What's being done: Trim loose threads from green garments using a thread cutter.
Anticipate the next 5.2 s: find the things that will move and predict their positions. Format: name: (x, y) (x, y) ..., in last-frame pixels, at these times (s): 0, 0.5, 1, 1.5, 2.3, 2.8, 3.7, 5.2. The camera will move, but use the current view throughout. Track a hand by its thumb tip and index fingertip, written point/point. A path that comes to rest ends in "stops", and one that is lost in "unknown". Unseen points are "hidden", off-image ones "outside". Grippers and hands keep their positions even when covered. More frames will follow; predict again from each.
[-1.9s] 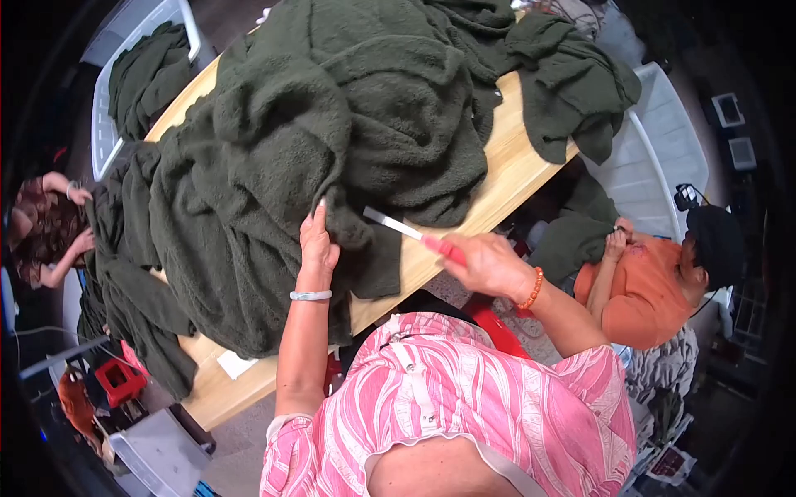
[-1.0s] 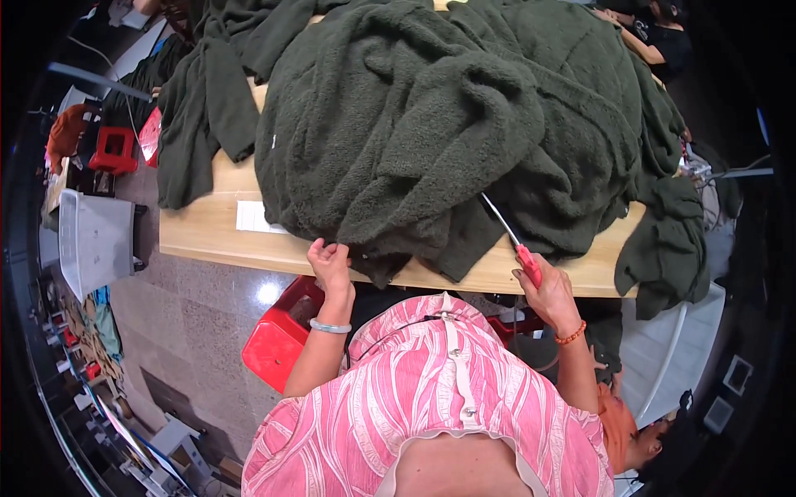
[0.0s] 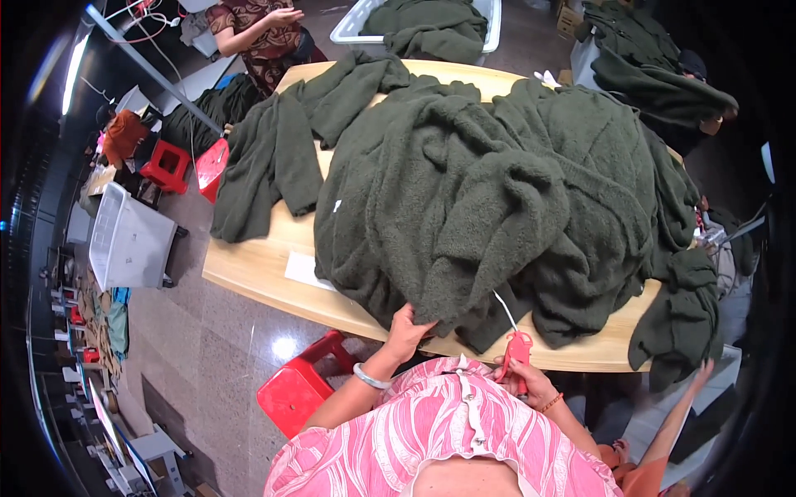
red-handled tool with long metal tip: (517, 345) (513, 333) (498, 295) (500, 274) (491, 311) (486, 303) (480, 322) (478, 347)
dark green fuzzy cardigan: (460, 211) (253, 209) (170, 210) (277, 155) stops
dark green fuzzy cardigan: hidden (422, 186) (422, 186) (422, 186) (415, 201) (410, 201) (412, 204) (409, 215)
left hand: (437, 322)/(431, 298) (117, 266)/(113, 248) (112, 94)/(119, 84) (415, 224)/(420, 211) (445, 228)/(429, 202) (437, 224)/(435, 219) (420, 257)/(413, 257) (388, 299)/(402, 298)
right hand: (514, 358)/(497, 361) (504, 353)/(491, 350) (492, 311)/(488, 308) (494, 287)/(495, 279) (502, 327)/(501, 318) (488, 326)/(498, 320) (495, 337)/(497, 326) (494, 363)/(495, 350)

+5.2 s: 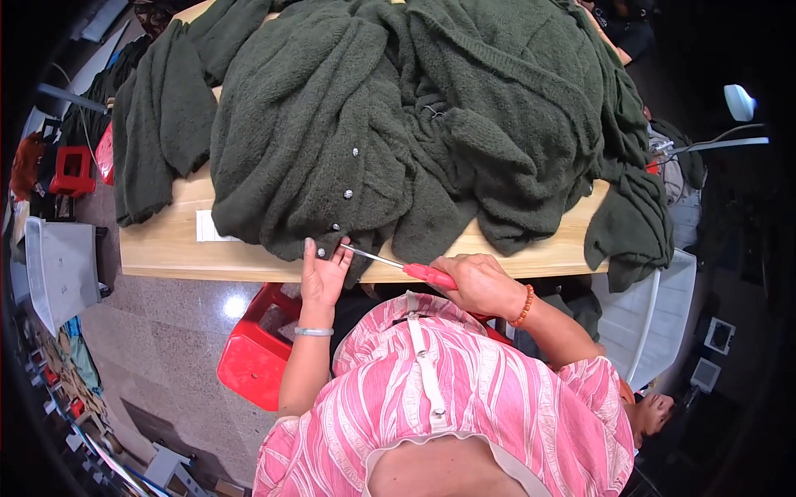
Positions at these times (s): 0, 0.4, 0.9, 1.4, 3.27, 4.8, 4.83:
red-handled tool with long metal tip: (423, 273) (425, 269) (429, 244) (437, 181) (452, 209) (470, 148) (470, 149)
dark green fuzzy cardigan: (311, 137) (310, 136) (312, 130) (297, 129) (346, 103) (340, 94) (341, 95)
left hand: (307, 239)/(324, 234) (324, 229)/(313, 214) (331, 235)/(323, 222) (420, 247)/(413, 222) (354, 162)/(351, 161) (368, 92)/(368, 86) (368, 95)/(367, 88)
right hand: (446, 288)/(443, 273) (448, 281)/(451, 271) (439, 273)/(439, 253) (453, 218)/(422, 186) (466, 238)/(471, 229) (482, 170)/(483, 155) (482, 171)/(482, 156)

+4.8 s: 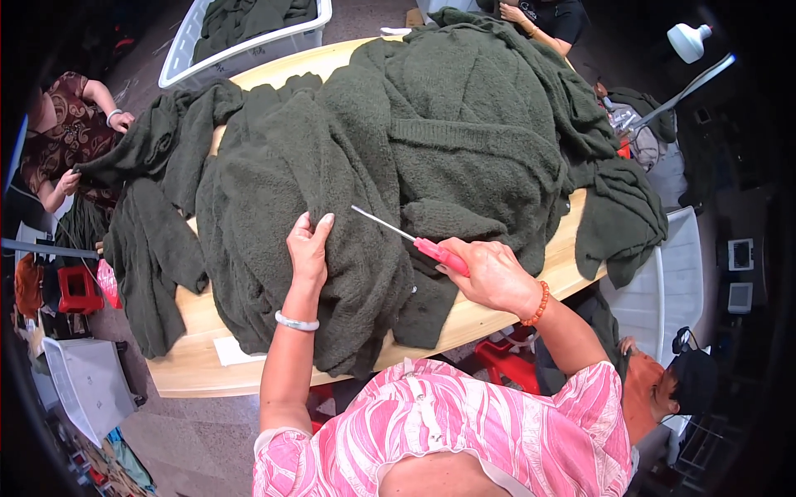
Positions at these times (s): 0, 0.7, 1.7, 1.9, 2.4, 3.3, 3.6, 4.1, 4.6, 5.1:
red-handled tool with long metal tip: (433, 251) (431, 288) (465, 308) (466, 320) (486, 307) (422, 276) (389, 255) (423, 252) (460, 273) (448, 277)
dark green fuzzy cardigan: (305, 217) (302, 232) (312, 234) (314, 226) (316, 221) (90, 404) (93, 337) (151, 273) stops
left hand: (329, 214)/(326, 205) (334, 244)/(322, 235) (371, 329)/(346, 276) (345, 294)/(341, 268) (378, 313)/(362, 272) unknown
right hand: (448, 269)/(445, 252) (448, 309)/(449, 293) (476, 325)/(474, 313) (480, 334)/(480, 323) (491, 324)/(495, 313) (428, 293)/(430, 283) (399, 272)/(403, 264) (424, 268)/(428, 258) (462, 286)/(465, 278) (457, 293)/(458, 283)

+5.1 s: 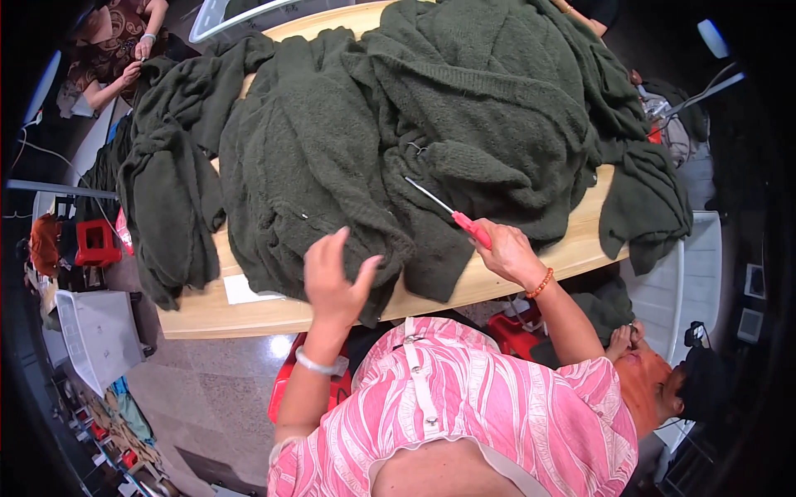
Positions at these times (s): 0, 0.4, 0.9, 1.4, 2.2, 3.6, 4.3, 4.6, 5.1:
red-handled tool with long metal tip: (468, 225) (494, 232) (465, 220) (441, 234) (383, 272) (415, 299) (425, 293) (407, 288) (413, 284)
dark green fuzzy cardigan: (311, 180) (308, 175) (301, 190) (306, 181) (303, 185) (301, 200) (305, 195) stops
left hand: (377, 263)/(347, 231) (377, 234)/(382, 216) (242, 310)/(232, 305) (345, 237)/(312, 211) (309, 225)/(310, 218) (328, 284)/(328, 284) (320, 278)/(318, 273) (317, 269)/(318, 262) (339, 277)/(341, 273)
right hand: (476, 242)/(477, 233) (496, 244)/(500, 240) (471, 235)/(474, 226) (451, 248)/(451, 237) (408, 276)/(408, 266) (444, 304)/(439, 293) (450, 302)/(445, 289) (437, 298)/(434, 286) (436, 292)/(436, 282)

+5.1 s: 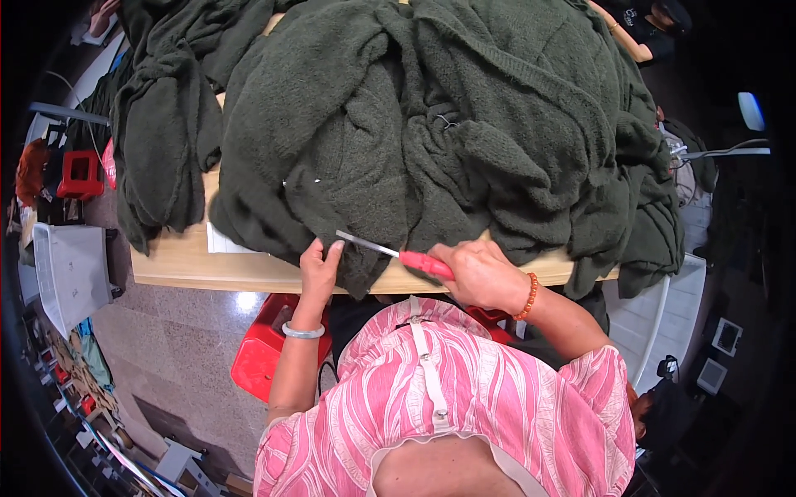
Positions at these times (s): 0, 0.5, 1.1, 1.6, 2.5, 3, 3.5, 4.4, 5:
red-handled tool with long metal tip: (419, 261) (420, 224) (364, 124) (360, 61) (471, 87) (434, 114) (432, 134) (459, 201) (433, 251)
dark green fuzzy cardigan: (317, 143) (308, 140) (305, 156) (330, 153) (355, 116) (360, 117) (365, 93) (363, 133) (355, 145)
left hand: (336, 240)/(338, 235) (320, 179)/(318, 173) (348, 236)/(345, 231) (290, 217)/(287, 205) (378, 98)/(403, 101) (379, 103)/(399, 104) outside (346, 141)/(352, 138) (337, 185)/(339, 178)
right hand: (443, 273)/(444, 263) (440, 242)/(447, 231) (368, 157)/(382, 126) (361, 97)/(362, 82) (440, 123)/(439, 102) (409, 155)/(402, 132) (413, 169)/(409, 154) (459, 222)/(466, 212) (450, 274)/(453, 256)

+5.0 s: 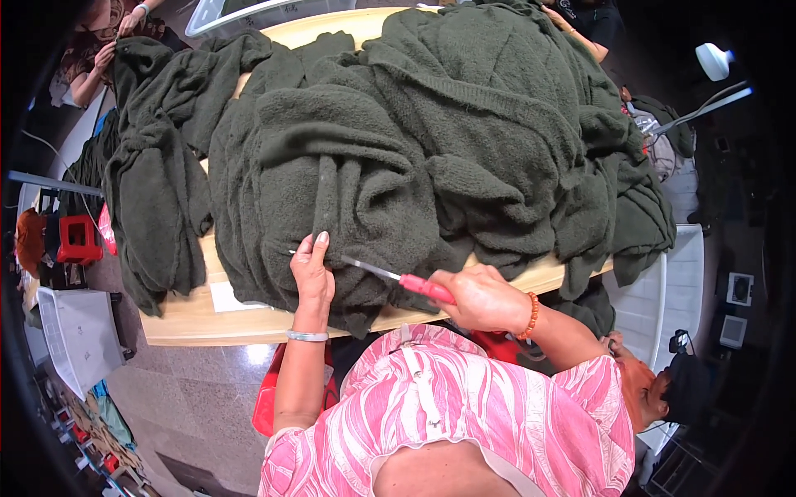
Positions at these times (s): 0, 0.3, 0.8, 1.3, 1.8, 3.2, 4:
red-handled tool with long metal tip: (419, 286) (417, 274) (412, 290) (426, 244) (414, 239) (413, 247) (424, 269)
dark green fuzzy cardigan: (333, 199) (328, 201) (330, 198) (329, 196) (324, 188) (329, 181) (325, 189)
left hand: (324, 237)/(324, 230) (326, 256)/(329, 249) (327, 257)/(328, 247) (332, 182)/(338, 180) (336, 214)/(337, 212) (331, 188)/(332, 183) (327, 204)/(331, 199)
right hand: (438, 304)/(438, 287) (437, 288)/(437, 275) (433, 305)/(425, 288) (437, 262)/(434, 246) (426, 266)/(431, 252) (431, 262)/(435, 251) (445, 285)/(450, 273)

